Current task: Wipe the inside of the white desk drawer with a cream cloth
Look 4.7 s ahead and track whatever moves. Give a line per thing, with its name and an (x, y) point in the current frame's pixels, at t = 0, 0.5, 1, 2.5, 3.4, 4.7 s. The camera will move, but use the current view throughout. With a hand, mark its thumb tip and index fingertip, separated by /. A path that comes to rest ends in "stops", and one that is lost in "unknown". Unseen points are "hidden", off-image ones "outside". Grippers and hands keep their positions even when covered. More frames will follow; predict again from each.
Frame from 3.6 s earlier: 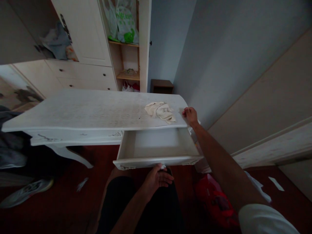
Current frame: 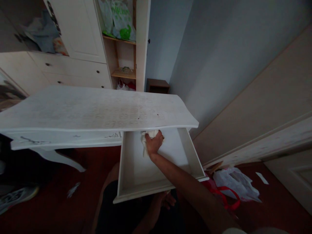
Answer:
cream cloth: (148, 139) (135, 145) (134, 162) (169, 184) (186, 149) (174, 149)
white desk drawer: (157, 162) (160, 160) (162, 159) (156, 161) (153, 167) (153, 164)
right hand: (147, 133)/(157, 129) (128, 141)/(130, 133) (130, 163)/(129, 152) (177, 197)/(163, 186) (184, 146)/(177, 138) (170, 137)/(174, 129)

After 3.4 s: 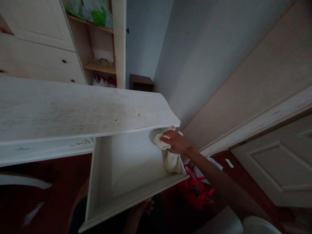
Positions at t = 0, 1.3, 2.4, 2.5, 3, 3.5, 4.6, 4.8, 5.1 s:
cream cloth: (169, 149) (157, 150) (153, 172) (147, 174) (143, 151) (125, 158) (121, 188) (119, 168) (109, 150)
white desk drawer: (135, 174) (135, 169) (134, 170) (135, 169) (140, 169) (142, 168) (144, 161) stops
right hand: (166, 147)/(160, 140) (153, 138)/(157, 130) (153, 167)/(157, 161) (147, 168)/(152, 162) (151, 142)/(153, 134) (125, 143)/(130, 135) (112, 180)/(107, 179) (122, 150)/(122, 149) (113, 134)/(119, 128)

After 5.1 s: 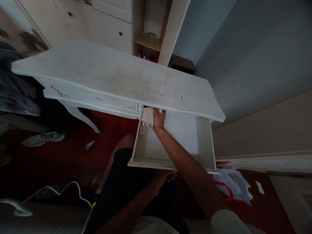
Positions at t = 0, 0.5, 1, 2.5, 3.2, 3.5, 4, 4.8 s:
cream cloth: (148, 119) (141, 149) (145, 153) (171, 153) (161, 131) (150, 135) (166, 150) (195, 145)
white desk drawer: (175, 140) (175, 138) (173, 139) (170, 139) (171, 140) (172, 140) (171, 140) (168, 141)
right hand: (155, 106)/(158, 104) (133, 145)/(139, 130) (142, 158)/(140, 138) (166, 155)/(161, 151) (159, 129)/(157, 119) (147, 141)/(145, 126) (165, 159)/(160, 159) (192, 140)/(186, 136)

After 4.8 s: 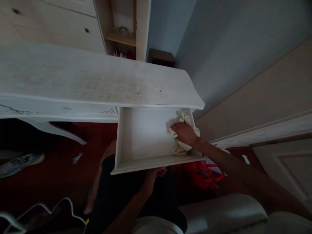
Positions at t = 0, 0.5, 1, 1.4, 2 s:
cream cloth: (182, 137) (172, 131) (170, 128) (156, 129) (136, 133)
right hand: (178, 132)/(172, 130) (170, 119)/(171, 111) (167, 115)/(167, 108) (152, 114)/(154, 108) (124, 121)/(124, 111)

